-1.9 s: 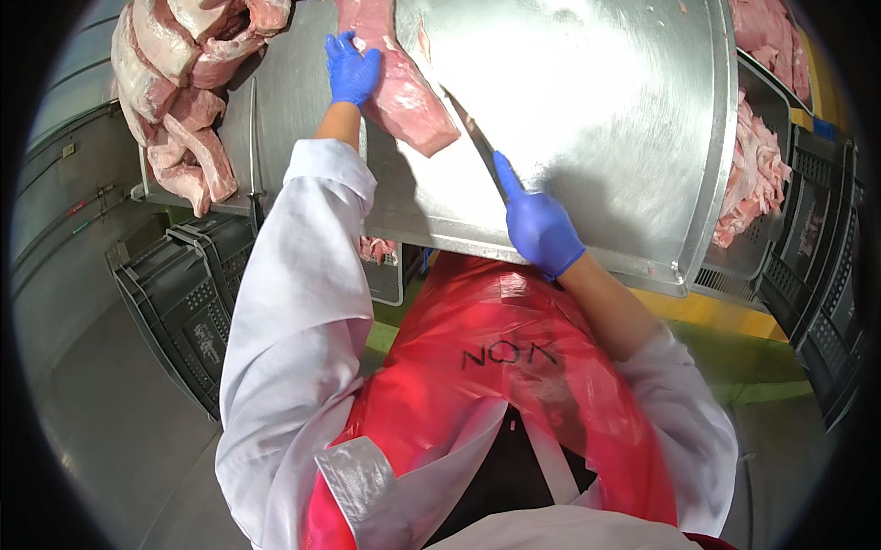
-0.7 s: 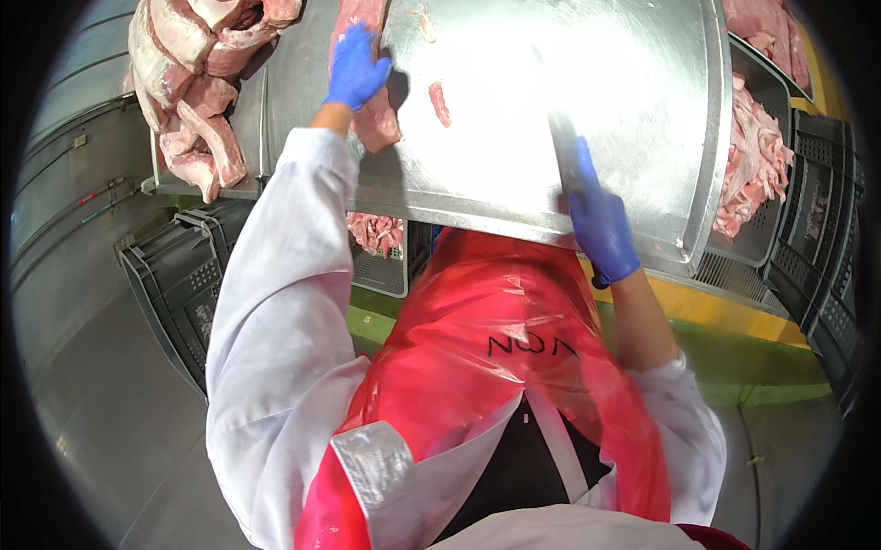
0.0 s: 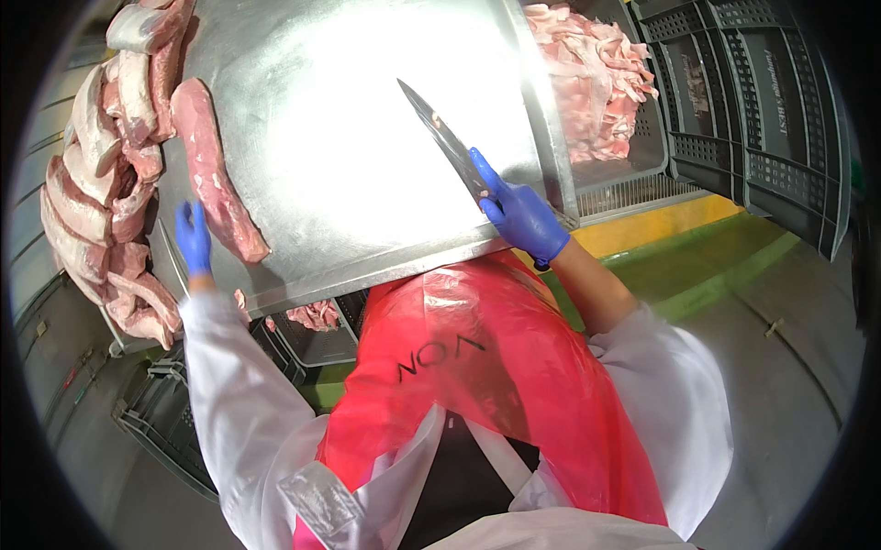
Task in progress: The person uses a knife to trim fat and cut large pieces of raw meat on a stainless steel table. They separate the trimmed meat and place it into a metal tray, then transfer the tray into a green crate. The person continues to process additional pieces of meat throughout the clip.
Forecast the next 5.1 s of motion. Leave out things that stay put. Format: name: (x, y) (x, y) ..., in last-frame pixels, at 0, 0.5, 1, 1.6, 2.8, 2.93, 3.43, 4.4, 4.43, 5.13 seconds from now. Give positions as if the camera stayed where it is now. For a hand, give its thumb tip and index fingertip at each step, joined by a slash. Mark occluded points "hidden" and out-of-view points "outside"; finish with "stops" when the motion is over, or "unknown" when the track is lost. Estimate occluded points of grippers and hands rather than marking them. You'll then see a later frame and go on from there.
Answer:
black-handled knife: (454, 148) (447, 149) (442, 164) (436, 183) (540, 137) (555, 154) (507, 148) (509, 146) (509, 145) (510, 128)
lean pink pork loin: (211, 172) (264, 139) (268, 124) (195, 72) hidden hidden hidden hidden hidden hidden
pork loin with fat cap: hidden hidden hidden hidden hidden hidden (135, 79) (135, 79) (136, 76) (163, 54)
left hand: (198, 205)/(187, 202) (262, 194)/(240, 183) (257, 190)/(235, 187) (168, 111)/(187, 60) unknown
right hand: (487, 200)/(483, 148) (469, 182)/(464, 143) (312, 135)/(260, 122) (470, 226)/(463, 174) (549, 178)/(561, 128) (552, 180)/(566, 135) (507, 164)/(523, 123) stops

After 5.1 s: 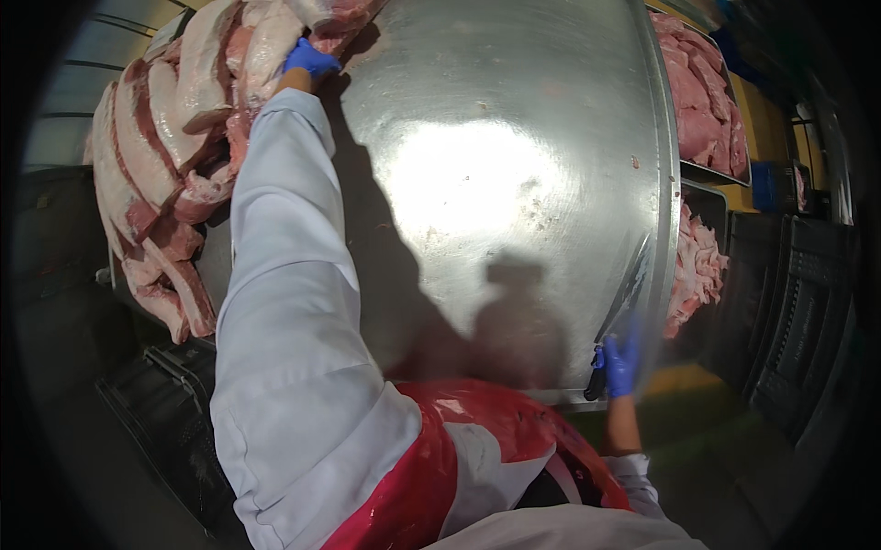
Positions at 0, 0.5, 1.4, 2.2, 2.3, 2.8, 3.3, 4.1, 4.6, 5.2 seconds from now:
black-handled knife: (619, 313) (616, 307) (625, 308) (588, 186) (580, 223) (558, 252) (542, 277) (623, 358) (645, 325) (611, 227)
pork loin with fat cap: (335, 44) (340, 76) (457, 267) (544, 248) (540, 247) (526, 247) (507, 266) (474, 239) (464, 232) (469, 242)
left hand: (335, 67)/(297, 40) (346, 100)/(307, 71) (416, 266)/(409, 234) (550, 217)/(535, 158) (548, 216)/(535, 159) (536, 209)/(531, 154) (543, 199)/(528, 145) (464, 196)/(468, 182) (474, 187)/(472, 179) (510, 118)/(484, 116)
right hand: (606, 337)/(635, 311) (601, 338)/(626, 313) (610, 325)/(617, 313) (591, 149)/(602, 131) (583, 176)/(598, 146) (560, 212)/(578, 171) (536, 290)/(560, 251) (612, 391)/(634, 355) (636, 358)/(653, 321) (603, 255)/(619, 209)

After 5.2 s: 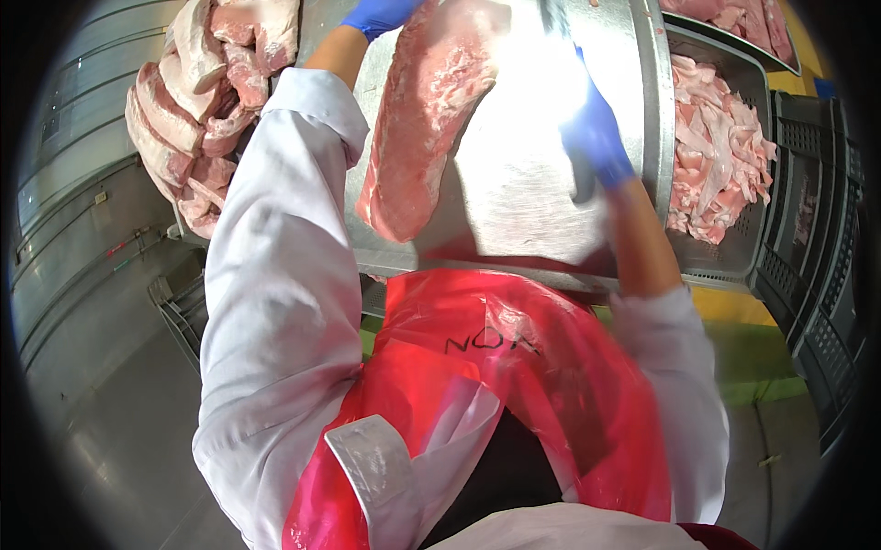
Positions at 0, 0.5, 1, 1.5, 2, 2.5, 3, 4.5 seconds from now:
black-handled knife: (567, 69) (466, 127) (452, 153) (427, 214) (385, 228) (375, 250) (398, 63) (359, 128)
pork loin with fat cap: (429, 110) (434, 120) (455, 124) (430, 135) (352, 178) (332, 194) (340, 166) (380, 155)
red meat strip: hidden hidden hidden hidden (282, 257) (242, 289) hidden hidden
left hand: outside outside (371, 119)/(368, 88) (343, 154)/(343, 142) (261, 227)/(259, 223) (216, 335)/(212, 329) (336, 163)/(312, 174) (387, 154)/(395, 154)
right hand: (560, 100)/(578, 50) (459, 134)/(447, 89) (462, 186)/(460, 124) (434, 227)/(416, 181) (389, 234)/(368, 195) (391, 248)/(360, 225) (396, 77)/(377, 42) (382, 160)/(365, 114)

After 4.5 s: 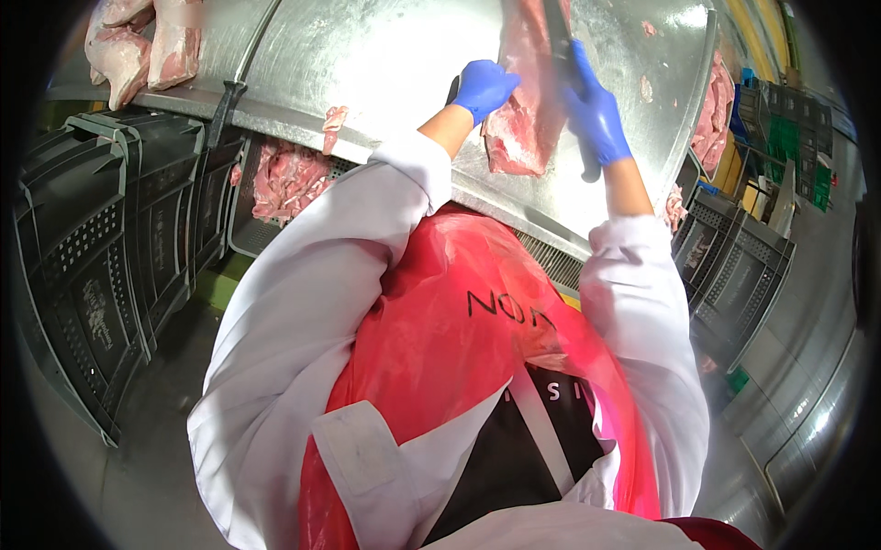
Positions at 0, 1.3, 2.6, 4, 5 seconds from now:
black-handled knife: (564, 55) (525, 163) (582, 230) (603, 194) (635, 247)
pork loin with fat cap: (527, 80) (528, 82) (495, 84) (495, 84) (566, 119)
left hand: (520, 81)/(508, 83) (503, 80)/(502, 82) (394, 174)/(374, 168) (328, 123)/(323, 111) (591, 175)/(607, 163)
right hand: (569, 95)/(581, 53) (523, 163)/(522, 117) (604, 248)/(595, 208) (603, 226)/(613, 184) (627, 260)/(644, 236)

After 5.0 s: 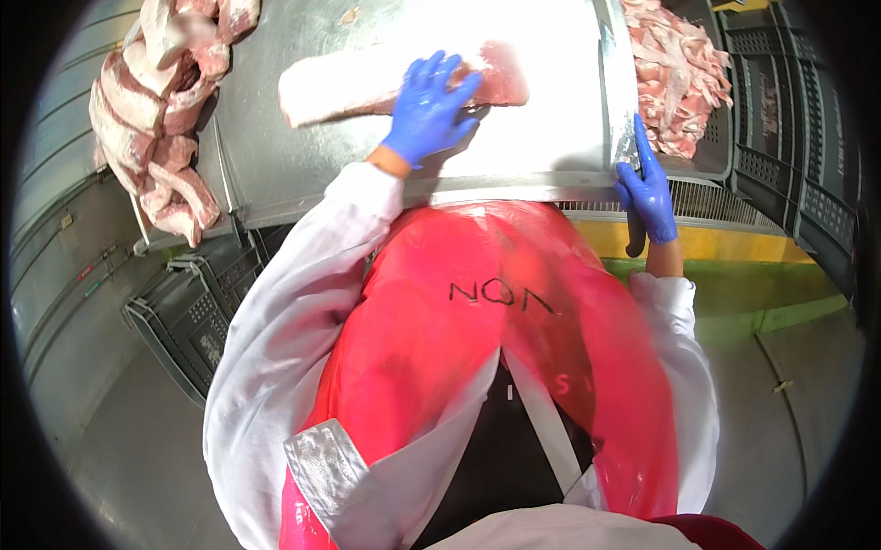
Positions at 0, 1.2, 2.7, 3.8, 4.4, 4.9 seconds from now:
black-handled knife: (626, 144) (510, 55) (439, 91) (359, 138) (323, 156) (276, 207)
pork loin with fat cap: (402, 80) (440, 53) (404, 71) (381, 56) (358, 65) (353, 52)
long pale fat strip: hidden hidden (498, 15) (439, 6) (407, 26) outside
left hand: (468, 104)/(467, 79) (491, 14)/(484, 18) outside outside outside unknown
right hand: (620, 168)/(635, 121) (502, 75)/(507, 33) (432, 100)/(442, 57) (356, 149)/(352, 110) (327, 176)/(326, 143) (314, 198)/(289, 163)

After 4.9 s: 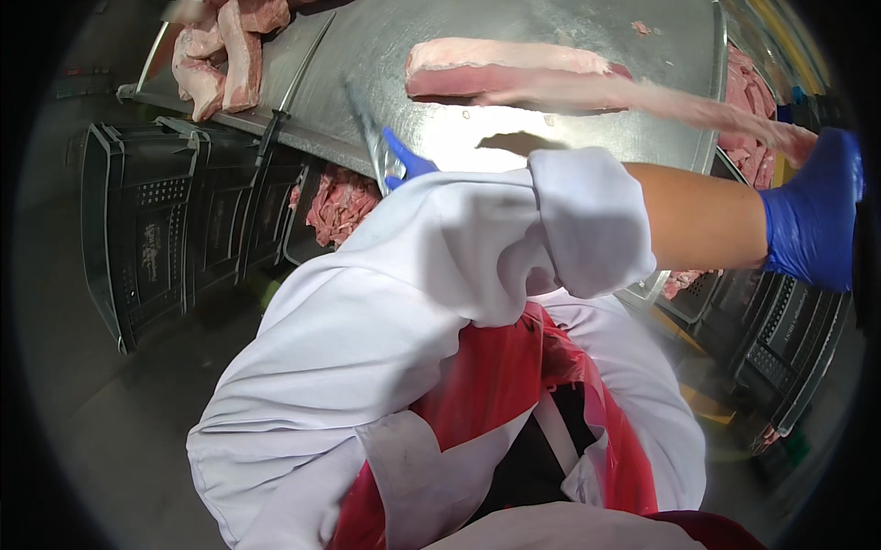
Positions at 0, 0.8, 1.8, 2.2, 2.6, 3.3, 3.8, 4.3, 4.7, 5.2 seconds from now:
black-handled knife: (374, 137) (567, 211) (671, 202) (700, 208) (624, 206) (603, 223) (599, 224) (613, 195) (576, 155) (618, 218)
long pale fat strip: (668, 103) (585, 187) (601, 188) (602, 191) (548, 154) (542, 168) (517, 152) (529, 150) (516, 156) (485, 72)
left hand: (833, 194)/(831, 195) (496, 179)/(493, 173) (376, 138)/(359, 115) (634, 206)/(645, 192) (546, 157)/(557, 139) (537, 147)/(537, 136) (501, 123)/(500, 119) (506, 145)/(507, 138) (490, 146)/(492, 137) (519, 70)/(519, 61)
right hand: (421, 159)/(425, 112) (582, 246)/(580, 207) (662, 204)/(687, 198) (687, 222)/(714, 209) (632, 235)/(637, 203) (625, 264)/(616, 225) (620, 273)/(613, 234) (623, 225)/(624, 192) (604, 194)/(591, 163) (636, 252)/(633, 218)

